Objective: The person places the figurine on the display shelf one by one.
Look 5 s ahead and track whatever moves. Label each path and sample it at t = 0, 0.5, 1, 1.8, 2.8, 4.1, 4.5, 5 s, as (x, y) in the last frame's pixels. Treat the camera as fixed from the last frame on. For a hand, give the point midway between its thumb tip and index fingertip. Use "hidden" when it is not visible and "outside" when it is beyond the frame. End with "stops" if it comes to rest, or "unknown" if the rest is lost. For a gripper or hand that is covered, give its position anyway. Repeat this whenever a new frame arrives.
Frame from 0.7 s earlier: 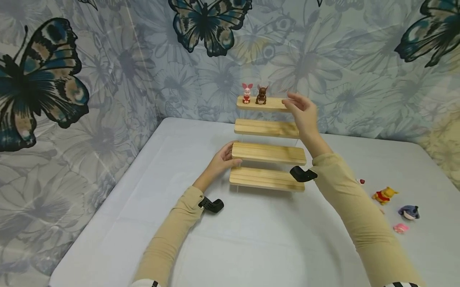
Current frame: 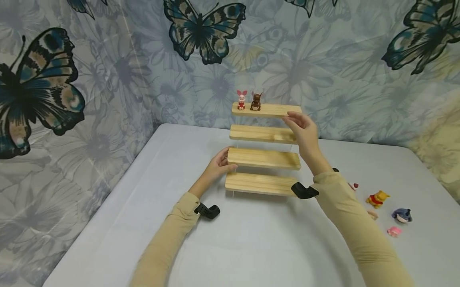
right hand: (292, 115) (299, 121) (306, 129) (329, 141) (341, 158) (356, 181) (360, 188) (367, 197)

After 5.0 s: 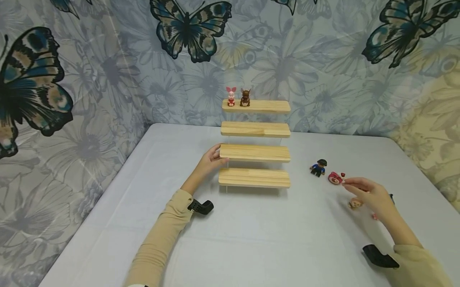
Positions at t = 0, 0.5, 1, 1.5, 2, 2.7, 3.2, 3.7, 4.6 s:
small beige and peach figurine: (356, 203) (356, 203) (356, 203) (355, 202) (355, 202) (353, 198) (353, 195) (347, 189) (342, 176)
right hand: (353, 185) (359, 193) (361, 197) (362, 201) (361, 201) (359, 197) (361, 193) (356, 188) (349, 174)

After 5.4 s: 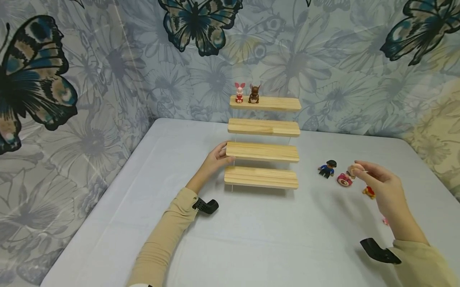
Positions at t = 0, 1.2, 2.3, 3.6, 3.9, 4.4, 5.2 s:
small beige and peach figurine: (354, 171) (336, 147) (318, 121) (299, 105) (289, 102) (283, 97) (272, 95)
right hand: (361, 167) (346, 143) (324, 116) (305, 99) (296, 96) (291, 92) (280, 90)

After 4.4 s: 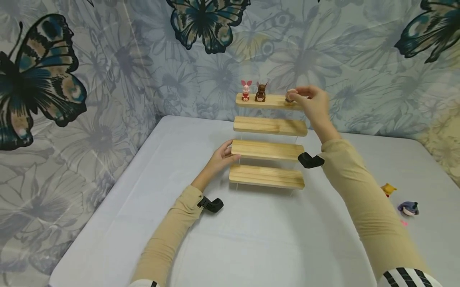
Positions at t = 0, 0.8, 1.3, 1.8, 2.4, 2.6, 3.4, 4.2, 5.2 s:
small beige and peach figurine: (290, 96) (278, 94) stops
right hand: (298, 90) (287, 88) (285, 88) (286, 88) (298, 87) (303, 88) (309, 89) (323, 98) (346, 115)

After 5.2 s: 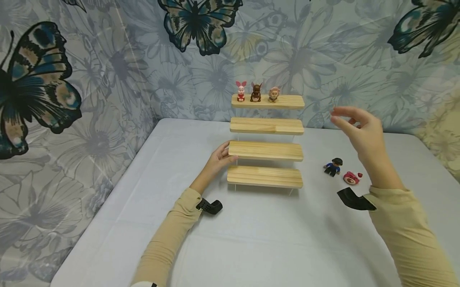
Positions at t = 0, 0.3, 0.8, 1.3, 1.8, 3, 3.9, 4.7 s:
right hand: (339, 113) (342, 122) (350, 138) (363, 155) (381, 172) (397, 207) (400, 214) unknown

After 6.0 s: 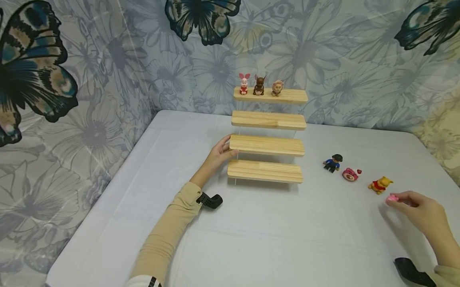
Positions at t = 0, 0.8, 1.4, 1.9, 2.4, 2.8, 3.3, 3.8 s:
tiny bright pink figurine: (392, 199) (390, 187) (381, 177) (381, 168) (381, 156) (375, 150) (367, 140) (342, 133)
right hand: (398, 200) (393, 188) (386, 178) (386, 169) (386, 157) (380, 150) (372, 141) (346, 134)

